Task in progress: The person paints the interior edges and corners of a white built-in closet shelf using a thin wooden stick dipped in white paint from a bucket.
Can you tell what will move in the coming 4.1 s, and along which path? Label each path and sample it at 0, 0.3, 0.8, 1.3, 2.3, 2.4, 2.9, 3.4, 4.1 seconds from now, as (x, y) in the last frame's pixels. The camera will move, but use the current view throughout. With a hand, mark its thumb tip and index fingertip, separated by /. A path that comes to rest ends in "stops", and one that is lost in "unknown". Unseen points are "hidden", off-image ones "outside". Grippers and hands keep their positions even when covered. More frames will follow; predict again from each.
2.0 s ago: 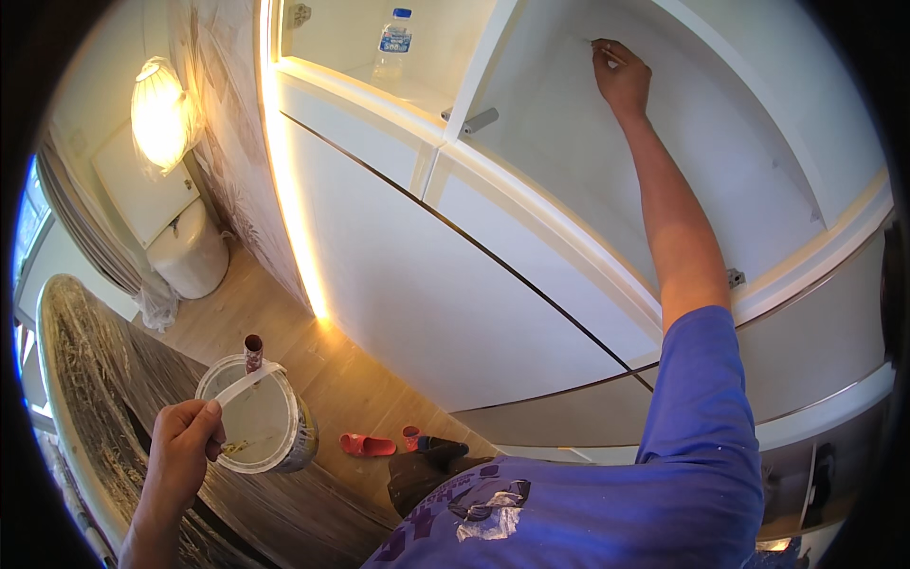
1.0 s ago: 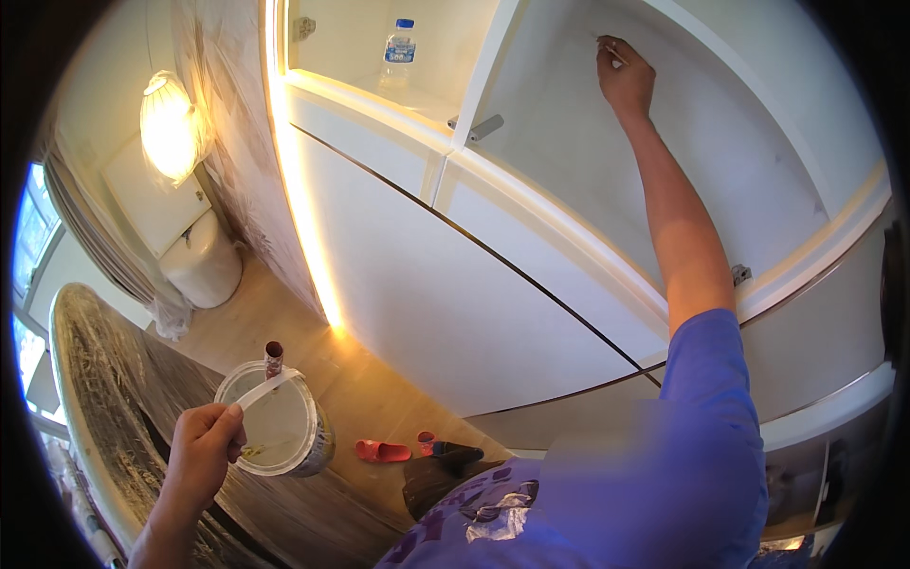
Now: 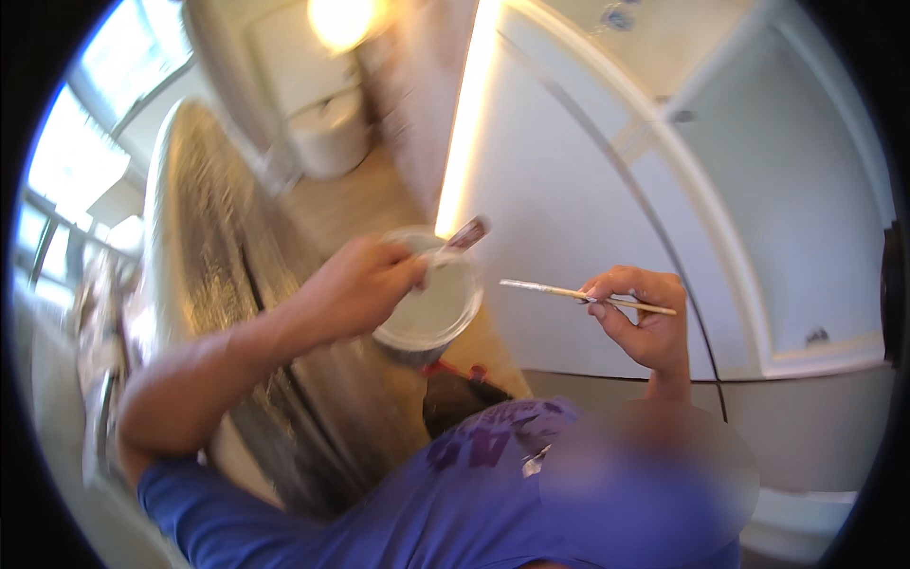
white paint bucket: (431, 299) (405, 320) (403, 332) (420, 320) (398, 298) (398, 302) (418, 265) (411, 282) (413, 273)
thin wooden paint stick: (587, 296) (462, 310) hidden hidden (546, 243) (545, 242) (530, 248) (787, 172) (769, 131)
left hand: (424, 264)/(408, 295) (425, 250)/(409, 282) (425, 238)/(418, 271) (420, 237)/(415, 269) (403, 210)/(402, 239) (401, 215)/(399, 242) (388, 217)/(389, 255) (383, 235)/(382, 270) (370, 249)/(367, 280)
right hand: (600, 298)/(597, 290) (465, 312)/(451, 307) (415, 281)/(411, 281) (398, 294)/(394, 283) (551, 247)/(550, 236) (550, 246)/(551, 235) (538, 234)/(538, 245) (798, 171)/(788, 164) (761, 125)/(761, 120)

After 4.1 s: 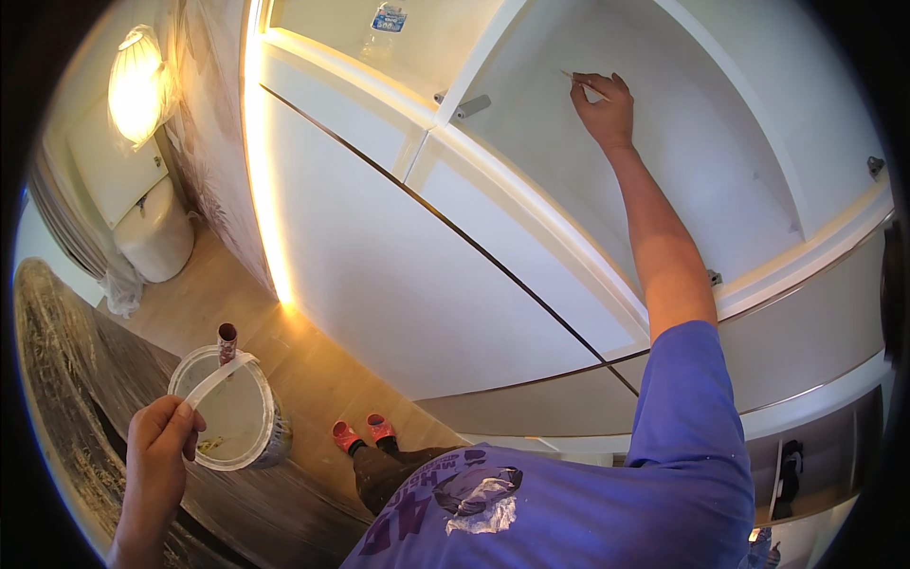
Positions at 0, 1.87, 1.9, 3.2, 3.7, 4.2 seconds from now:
thin wooden paint stick: (589, 87) (573, 93) (573, 93) (570, 89) (576, 79) (556, 100)
right hand: (578, 83)/(577, 79) (570, 95)/(560, 82) (569, 95)/(559, 83) (569, 90)/(560, 78) (572, 81)/(565, 68) (555, 101)/(546, 91)

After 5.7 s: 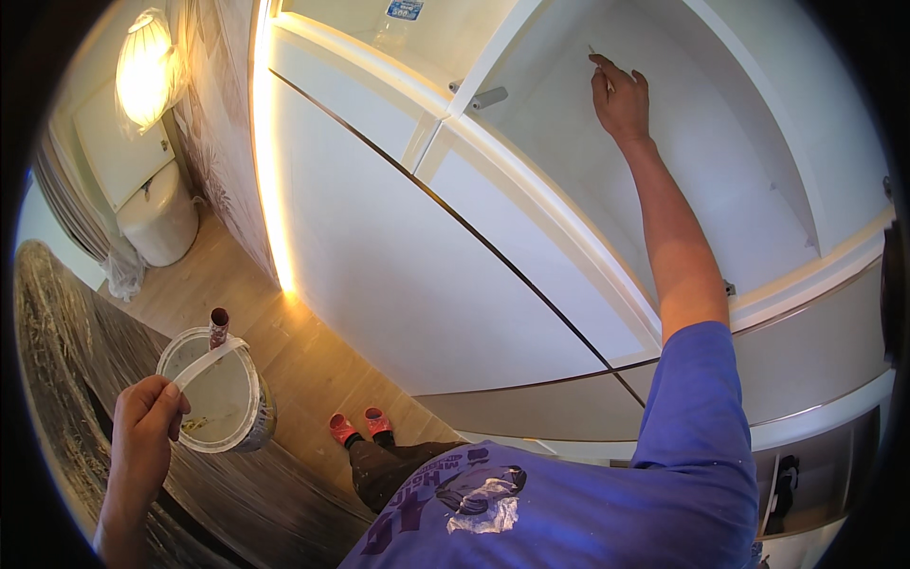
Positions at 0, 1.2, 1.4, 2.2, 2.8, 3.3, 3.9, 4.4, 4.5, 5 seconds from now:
white paint bucket: (216, 391) (220, 393) (218, 395) (222, 404) (216, 401) (341, 458) (409, 487) (341, 543) (334, 548) (313, 563)
thin wooden paint stick: (601, 71) (580, 87) (571, 96) (619, 145) (459, 398) (493, 403) (478, 434) hidden hidden hidden
left hand: (172, 385)/(180, 416) (171, 384)/(180, 415) (170, 386)/(180, 416) (186, 397)/(172, 402) (181, 404)/(162, 410) (303, 471)/(281, 477) (382, 509)/(370, 507) (341, 514)/(338, 499) (335, 523)/(333, 506) (310, 536)/(300, 526)
right hand: (598, 73)/(590, 59) (582, 89)/(572, 76) (573, 98)/(563, 88) (613, 152)/(605, 138) (458, 407)/(456, 392) (493, 407)/(489, 399) (499, 434)/(489, 430) (367, 477)/(340, 471) (349, 485)/(321, 471) (344, 460)/(321, 455)

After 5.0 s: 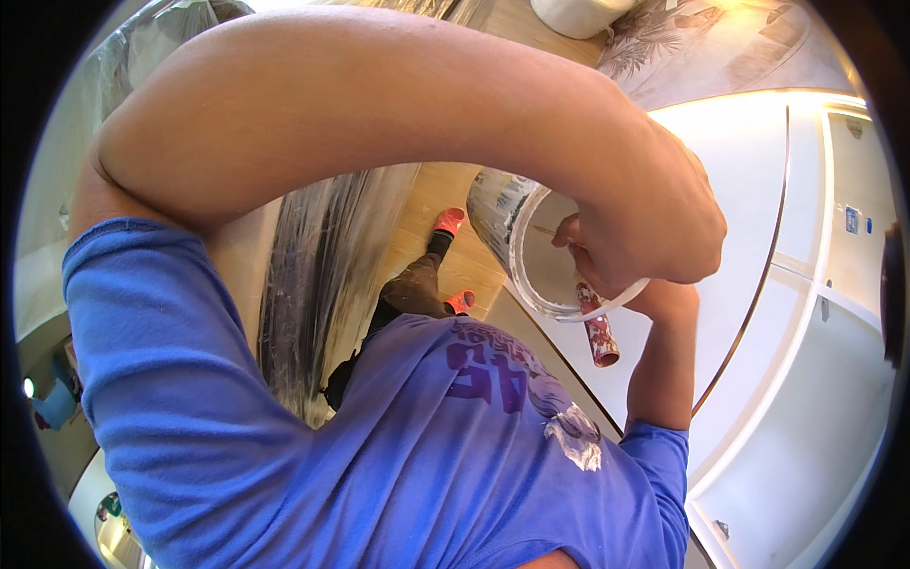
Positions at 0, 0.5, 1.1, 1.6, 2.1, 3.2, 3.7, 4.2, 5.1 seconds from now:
white paint bucket: (535, 242) (550, 228) (562, 233) (560, 223) (572, 221) (595, 202) (573, 225) (576, 161) (568, 178)
thin wooden paint stick: hidden (668, 277) (668, 283) (669, 278) (662, 281) (814, 424) (819, 412) (798, 383) (803, 370)
left hand: (610, 244)/(613, 231) (606, 203)/(602, 191) (600, 197)/(598, 187) (594, 182)/(591, 174) (595, 174)/(595, 168) (557, 180)/(557, 164) (547, 191)/(547, 175) (544, 135)/(541, 125) (538, 138)/(537, 129)
right hand: (586, 254)/(583, 229) (676, 286)/(669, 281) (680, 296)/(679, 287) (682, 299)/(678, 286) (678, 303)/(672, 295) (808, 439)/(813, 439) (824, 409)/(829, 400) (797, 381)/(806, 370) (802, 371)/(808, 359)

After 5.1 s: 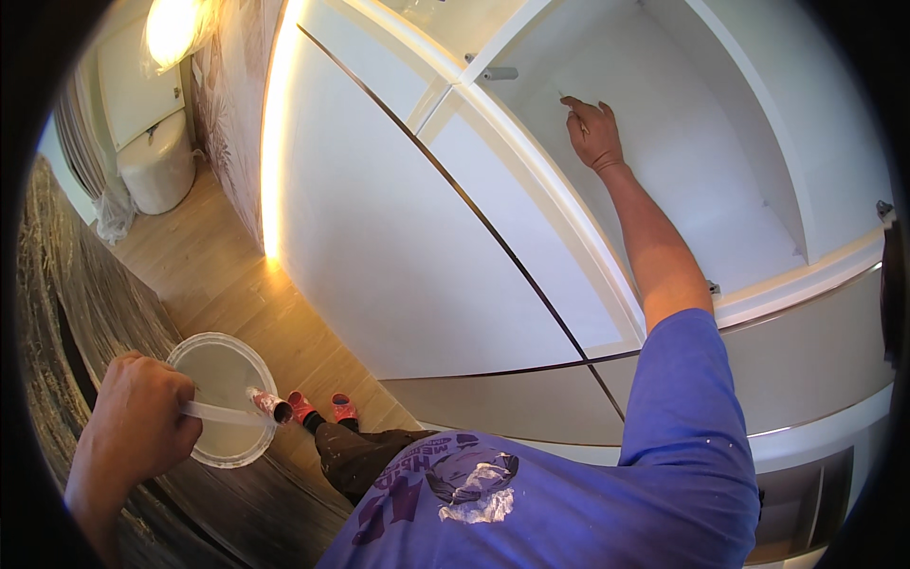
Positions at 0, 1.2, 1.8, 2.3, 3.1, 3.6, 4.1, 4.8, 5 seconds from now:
thin wooden paint stick: (573, 112) (576, 109) (574, 104) (575, 104) (581, 94) (584, 94) (574, 105) (561, 112) (564, 111)
right hand: (573, 114)/(564, 101) (574, 107)/(564, 95) (572, 103)/(564, 93) (573, 103)/(564, 93) (580, 94)/(572, 81) (583, 94)/(575, 83) (573, 101)/(564, 91) (559, 112)/(549, 104) (562, 109)/(552, 101)

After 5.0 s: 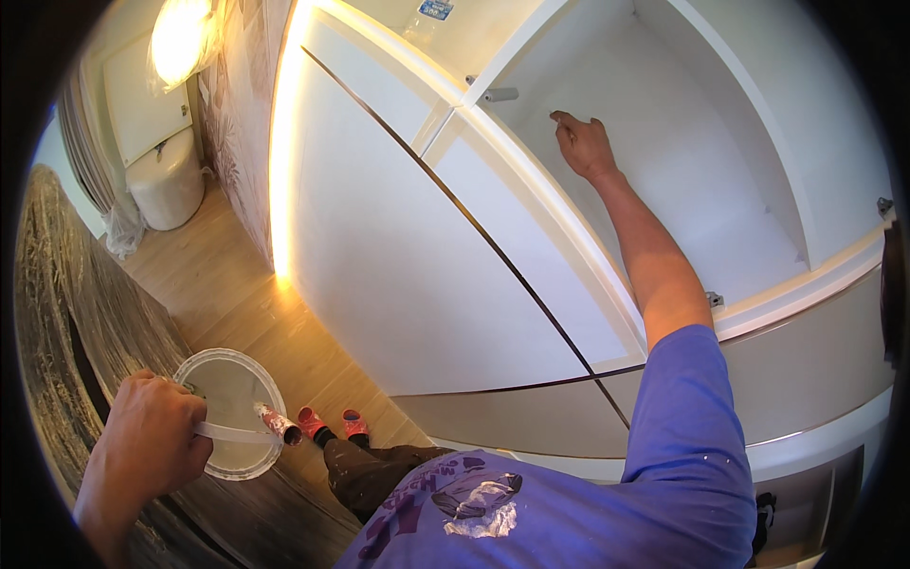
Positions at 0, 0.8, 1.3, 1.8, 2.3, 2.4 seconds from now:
right hand: (563, 125)/(553, 117) (565, 121)/(558, 111) (557, 131)/(549, 122) (574, 114)/(566, 103) stops

